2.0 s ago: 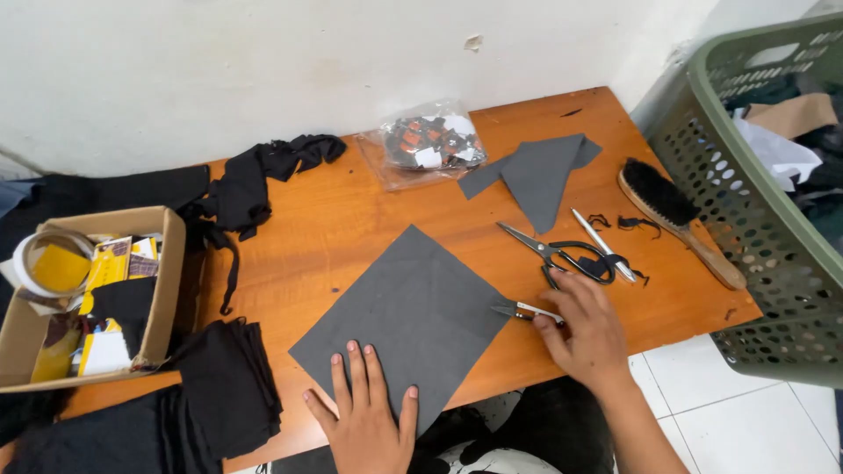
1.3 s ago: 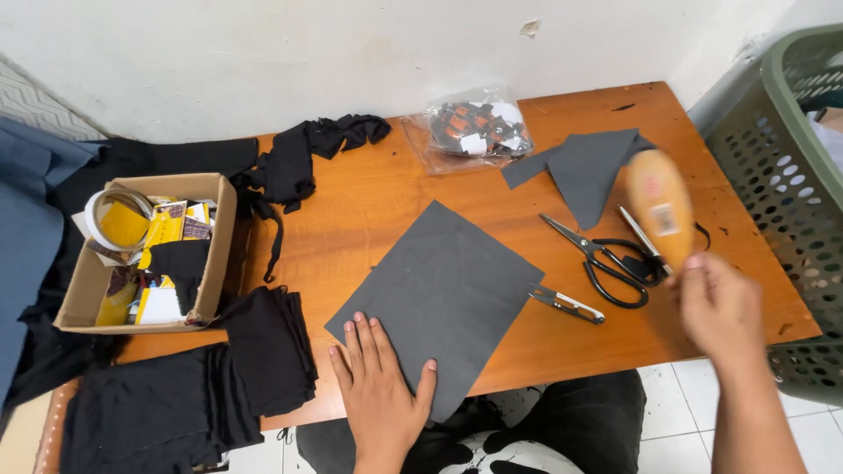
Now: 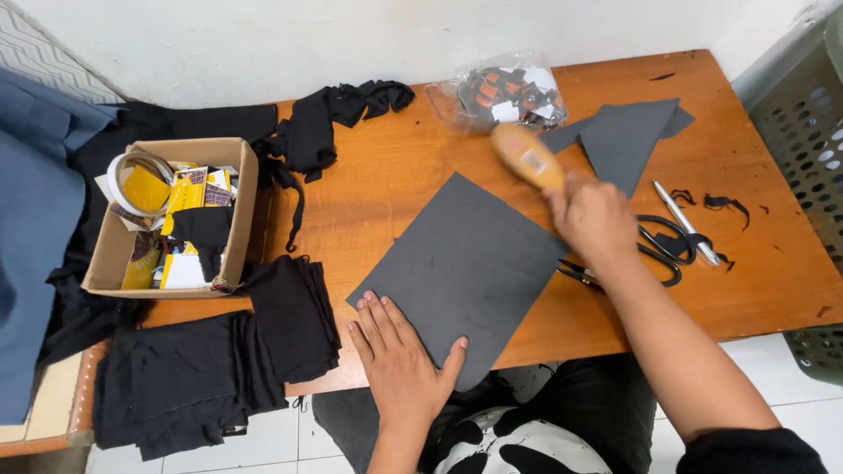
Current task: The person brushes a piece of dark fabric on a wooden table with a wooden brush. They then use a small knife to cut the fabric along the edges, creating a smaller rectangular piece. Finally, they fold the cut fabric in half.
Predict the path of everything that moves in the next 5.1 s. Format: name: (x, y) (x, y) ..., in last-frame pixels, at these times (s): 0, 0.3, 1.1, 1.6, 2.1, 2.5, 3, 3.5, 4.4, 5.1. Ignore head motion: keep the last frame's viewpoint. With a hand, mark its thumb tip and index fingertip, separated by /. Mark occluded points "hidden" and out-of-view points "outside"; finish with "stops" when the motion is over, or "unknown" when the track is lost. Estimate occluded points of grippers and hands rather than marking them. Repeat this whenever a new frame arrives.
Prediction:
wooden brush with black bristles: (537, 167) (484, 264) (576, 217) (549, 225) (574, 177) (539, 190) (514, 175) (531, 176) (580, 187) (580, 187)
dark gray rectangular fabric piece: (458, 276) (458, 276) (436, 283) (429, 276) (430, 273) (444, 281) (444, 281) (444, 281) (462, 309) (411, 351)
left hand: (465, 336)/(383, 298) (410, 329)/(383, 293) (396, 310)/(371, 276) (455, 342)/(368, 296) (463, 348)/(369, 294) (467, 353)/(375, 294) (469, 367)/(380, 299) (467, 370)/(382, 298) (480, 343)/(462, 284) (437, 403)/(397, 352)
right hand: (550, 190)/(570, 193) (511, 293)/(534, 303) (593, 254)/(611, 228) (580, 257)/(577, 231) (595, 215)/(588, 203) (566, 228)/(554, 209) (541, 204)/(537, 190) (557, 208)/(547, 193) (529, 239)/(503, 235) (531, 236)/(508, 236)

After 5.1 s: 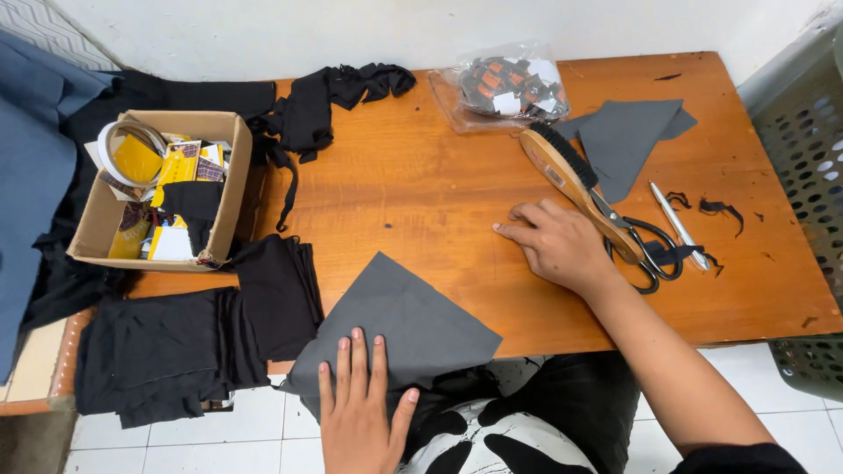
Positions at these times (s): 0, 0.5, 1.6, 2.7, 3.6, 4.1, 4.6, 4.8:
wooden brush with black bristles: (572, 183) (572, 183) (550, 168) (529, 194) (526, 198) (438, 211) (431, 233) (459, 198)
dark gray rectangular fabric piece: (390, 336) (427, 302) (431, 278) stops
left hand: (414, 389)/(377, 336) (424, 320)/(412, 281) (439, 302)/(394, 252) (441, 304)/(395, 253) (448, 318)/(362, 254) (446, 320)/(341, 265) stops
right hand: (521, 229)/(497, 229) (542, 261)/(541, 244) (581, 212)/(596, 210) (558, 236)/(557, 220) (556, 241)/(555, 222) (481, 242)/(473, 227) (479, 259)/(474, 243) (500, 229)/(503, 214)

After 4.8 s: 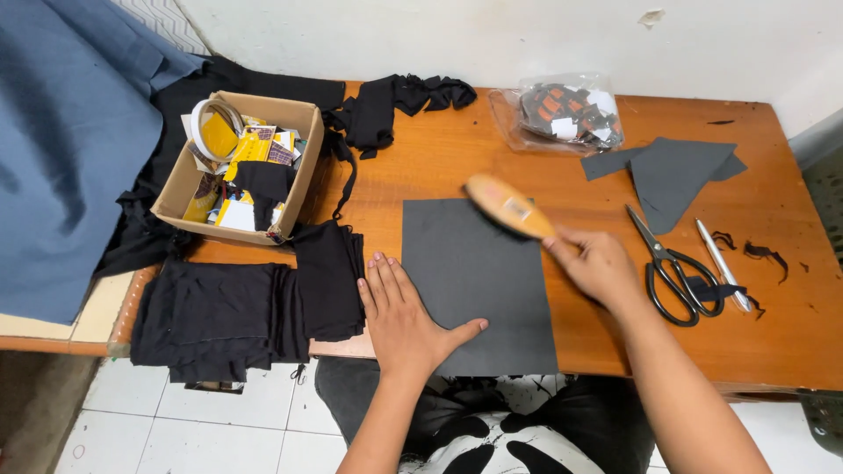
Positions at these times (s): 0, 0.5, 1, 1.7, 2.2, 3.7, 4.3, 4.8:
wooden brush with black bristles: (515, 211) (666, 255) (620, 310) (561, 334) (653, 328) (666, 228) stops
dark gray rectangular fabric piece: (477, 284) (477, 288) (461, 256) (456, 219) (448, 218) (450, 257) (462, 267) (483, 276)
left hand: (485, 327)/(393, 258) (457, 335)/(483, 295) (460, 264)/(467, 236) (464, 233)/(466, 199) (460, 233)/(459, 198) (500, 364)/(501, 287) (522, 377)/(518, 293) (553, 394)/(545, 314)
right hand: (550, 245)/(553, 232) (695, 307)/(708, 291) (660, 387)/(664, 339) (622, 377)/(602, 341) (711, 380)/(706, 342) (600, 359)/(594, 353) (742, 359)/(733, 341) (642, 352)/(642, 338)

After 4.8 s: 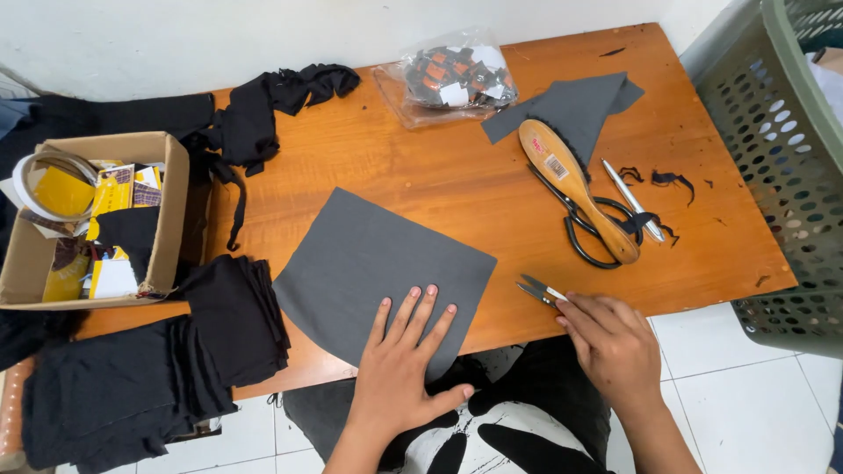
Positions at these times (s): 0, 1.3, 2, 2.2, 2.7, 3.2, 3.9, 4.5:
dark gray rectangular fabric piece: (383, 282) (392, 287) (405, 276) (405, 274) stops
small thread snips: (547, 294) (575, 332) (576, 362) (565, 370) (540, 367) (535, 366) (527, 363) (524, 363)
left hand: (476, 387)/(455, 305) (451, 327)/(449, 283) (440, 328)/(432, 335) (503, 354)/(499, 321) (491, 345)/(497, 340) stops
right hand: (561, 315)/(558, 302) (589, 342)/(577, 328) (581, 361)/(560, 381) (568, 362)/(552, 394) (542, 361)/(535, 397) (537, 361)/(529, 397) (529, 361)/(527, 395) (529, 361)/(527, 395)

